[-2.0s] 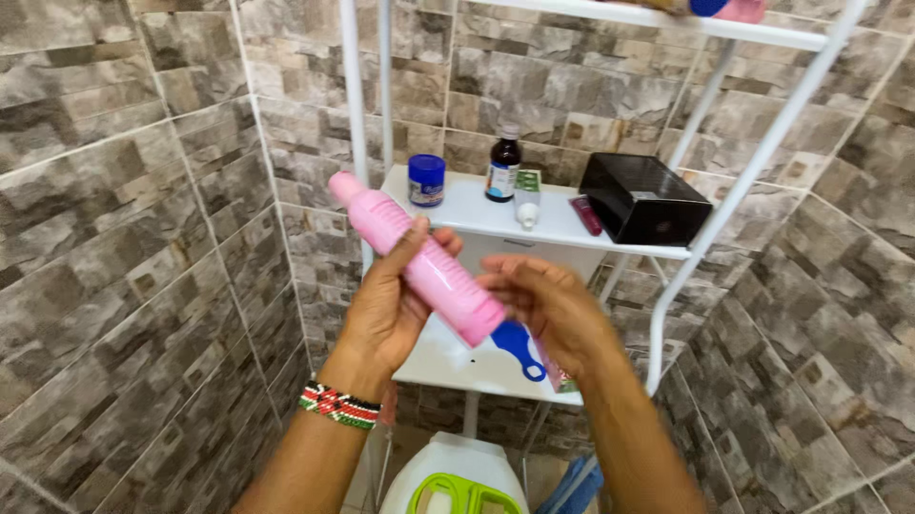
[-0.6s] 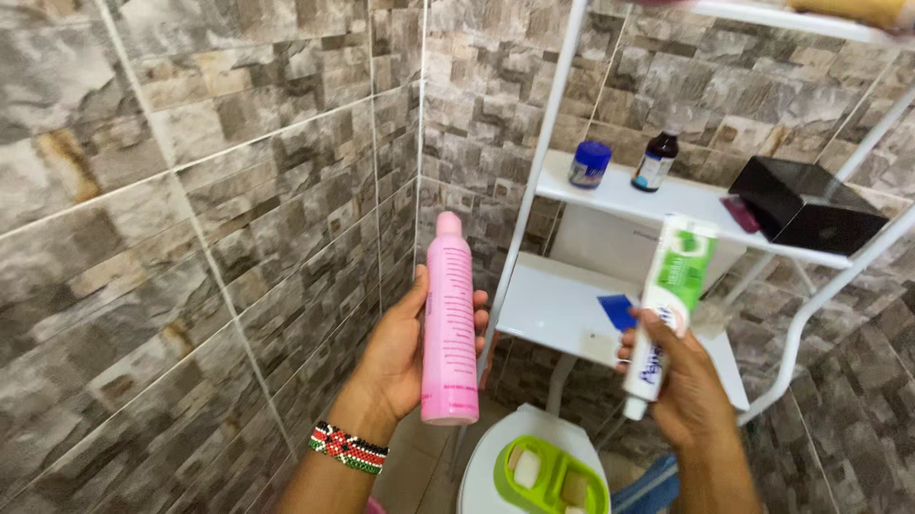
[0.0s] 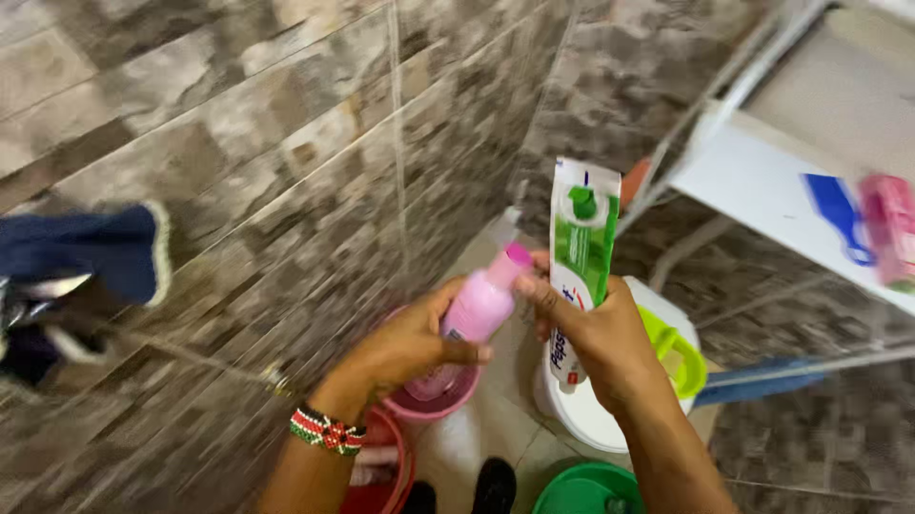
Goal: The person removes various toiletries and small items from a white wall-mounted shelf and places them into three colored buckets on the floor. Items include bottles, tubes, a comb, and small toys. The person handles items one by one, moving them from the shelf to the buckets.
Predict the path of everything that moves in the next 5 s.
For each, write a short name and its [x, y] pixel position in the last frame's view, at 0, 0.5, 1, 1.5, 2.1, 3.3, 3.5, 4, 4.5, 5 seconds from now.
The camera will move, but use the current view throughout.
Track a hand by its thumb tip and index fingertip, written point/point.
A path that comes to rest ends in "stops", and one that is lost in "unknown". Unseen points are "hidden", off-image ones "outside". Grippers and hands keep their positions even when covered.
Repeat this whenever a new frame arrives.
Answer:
light pink cylindrical bottle: [469, 320] [497, 339] [471, 397] outside [438, 470] [514, 465] [469, 456] [431, 445] [415, 444] [415, 444]
Pepsodent toothpaste tube: [579, 271] [550, 302] [545, 360] outside [479, 478] [539, 494] [499, 461] [435, 441] [456, 455] [438, 438]
red bucket: [372, 464] [372, 464] [372, 464] [372, 464] [359, 430] [458, 480] stops
left hand: [491, 359]/[493, 283] [462, 377]/[470, 318] [326, 403]/[333, 382] [274, 512]/[294, 493] [410, 476]/[404, 451] [423, 469]/[426, 436] [410, 454]/[404, 419] stops
right hand: [520, 283]/[525, 263] [509, 346]/[510, 327] [509, 355]/[514, 340] [470, 513]/[486, 488] [485, 480]/[496, 466] [556, 483]/[569, 476] [503, 473]/[508, 471] [435, 454]/[443, 440] [472, 447]/[462, 453] [455, 437]/[452, 448]

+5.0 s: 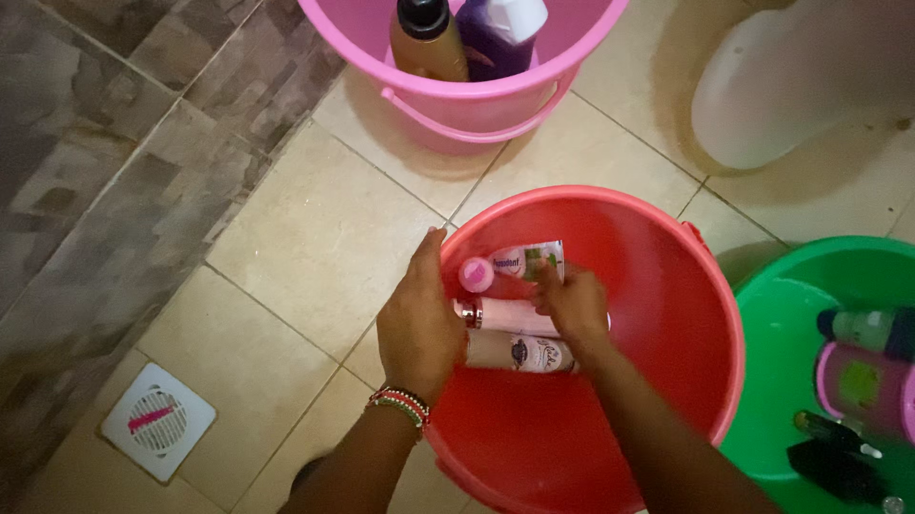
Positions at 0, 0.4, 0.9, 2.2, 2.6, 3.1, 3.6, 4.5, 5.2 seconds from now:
Pepsodent toothpaste tube: [526, 261] [438, 311] stops
pale pink mist bottle with metallic collar: [518, 316] [518, 316] [518, 316] [505, 304] [494, 306] [509, 286] [509, 286] [524, 323] [514, 317]
beige labelled bottle: [515, 353] [515, 353] [515, 353] [515, 353] [515, 353] [495, 354] [522, 394] [464, 372] [464, 372]
right hand: [543, 263]/[538, 285] [539, 287]/[542, 286] [476, 354]/[461, 343] [496, 327]/[510, 285] [510, 350]/[529, 286] [521, 370]/[512, 338] [503, 396]/[502, 366] [528, 302]/[536, 301] [504, 331]/[534, 300]

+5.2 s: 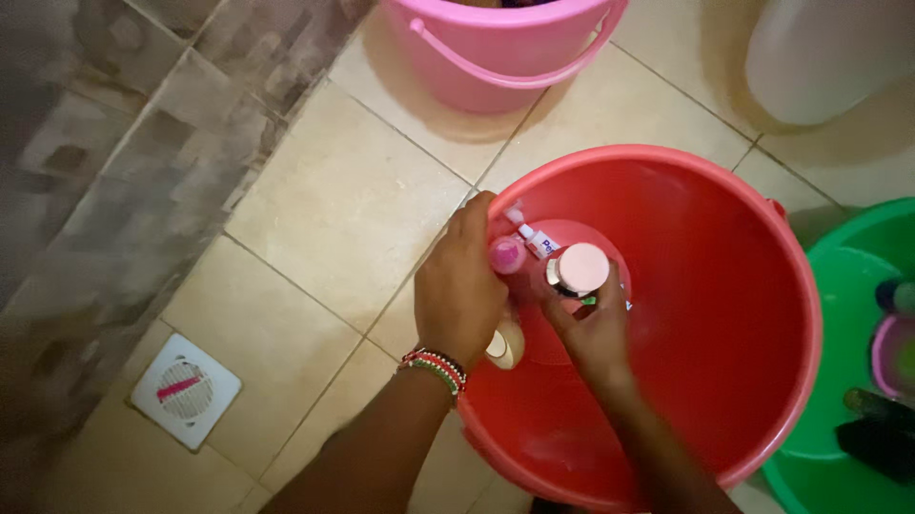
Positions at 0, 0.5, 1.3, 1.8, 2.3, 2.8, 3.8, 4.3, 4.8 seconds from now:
red bucket: [636, 328] [623, 317] [484, 262] [326, 293] stops
pale pink mist bottle with metallic collar: [569, 276] [410, 377] stops
left hand: [483, 262]/[483, 193] [489, 257]/[486, 199] [313, 217]/[294, 167] [284, 304]/[251, 240] unknown
right hand: [544, 292]/[577, 258] [705, 322]/[761, 264] [639, 259]/[653, 208] [671, 222]/[676, 171] unknown

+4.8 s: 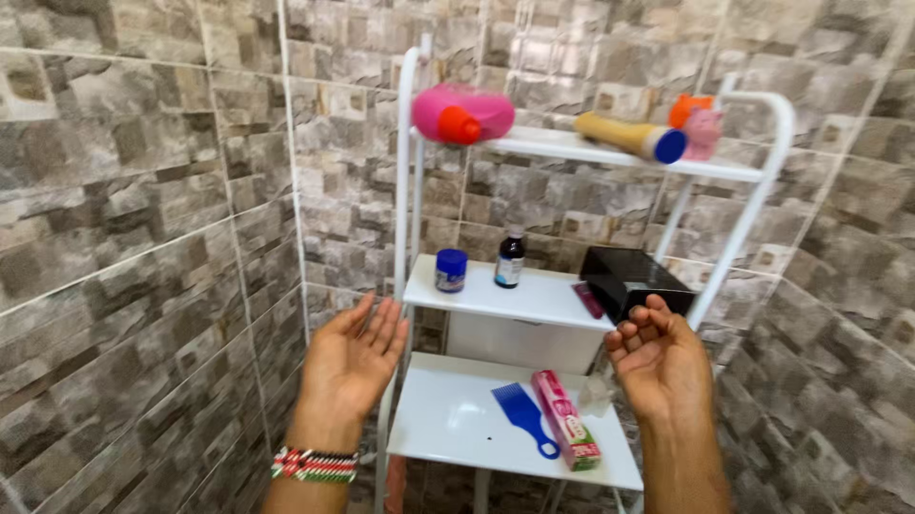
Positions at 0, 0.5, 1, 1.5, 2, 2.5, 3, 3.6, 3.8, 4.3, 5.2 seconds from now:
small jar with blue lid: [450, 270] [450, 270] [412, 275] [393, 294] [389, 334] [432, 391] outside outside outside outside outside
dark medicine bottle with white cap: [509, 258] [509, 258] [509, 258] [509, 258] [513, 257] [509, 392] outside outside outside outside outside
left hand: [361, 303]/[375, 295] [387, 329]/[398, 317] [371, 308]/[382, 310] [416, 317]/[398, 285] [364, 313]/[387, 316] [408, 374]/[428, 364] outside outside outside outside outside
right hand: [656, 311]/[652, 302] [453, 255]/[476, 234] [402, 288]/[414, 254] [483, 225]/[497, 210] [503, 252]/[522, 239] [494, 349]/[494, 351] outside outside outside outside outside

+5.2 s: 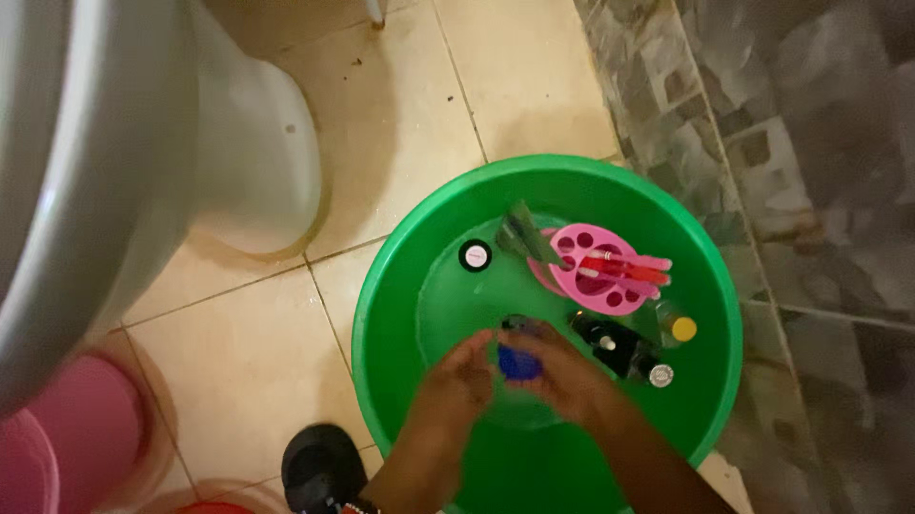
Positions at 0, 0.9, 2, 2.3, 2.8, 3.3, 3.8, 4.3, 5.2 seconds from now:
small jar with blue lid: [519, 351] [443, 295] hidden hidden hidden hidden hidden hidden hidden
left hand: [486, 370]/[495, 338] [420, 405]/[464, 334] unknown
right hand: [513, 333]/[509, 326] [621, 300]/[588, 289] unknown

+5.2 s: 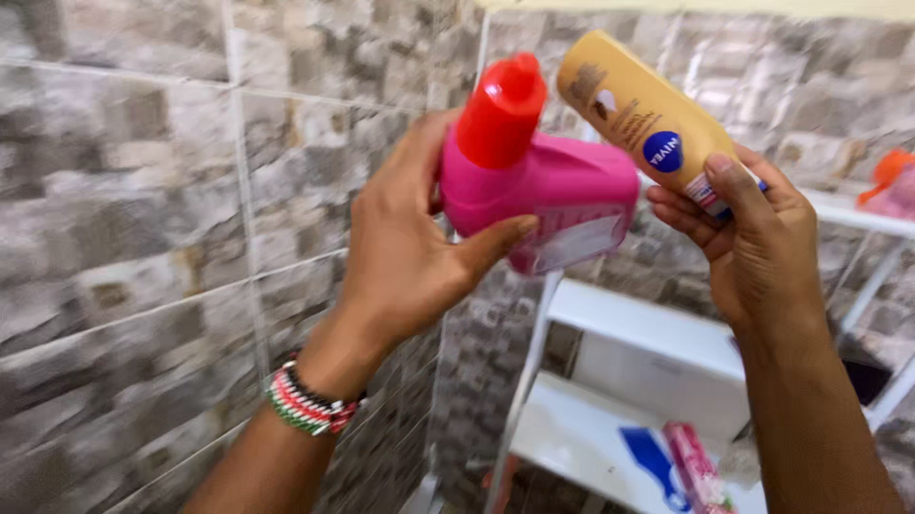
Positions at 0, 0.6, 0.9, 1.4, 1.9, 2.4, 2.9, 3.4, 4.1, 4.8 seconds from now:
magenta cleaner bottle with orange-red cap: [536, 178] outside outside outside outside outside outside outside hidden hidden
tan Nivea lotion bottle with blue cap: [655, 126] outside outside outside outside outside outside outside hidden hidden
left hand: [530, 225]/[488, 127] outside outside outside outside outside outside outside [354, 464]/[372, 446] [639, 344]/[653, 322]
right hand: [724, 162]/[703, 142] [460, 505]/[452, 503] outside outside outside outside outside outside [409, 479]/[402, 473] [755, 337]/[743, 321]

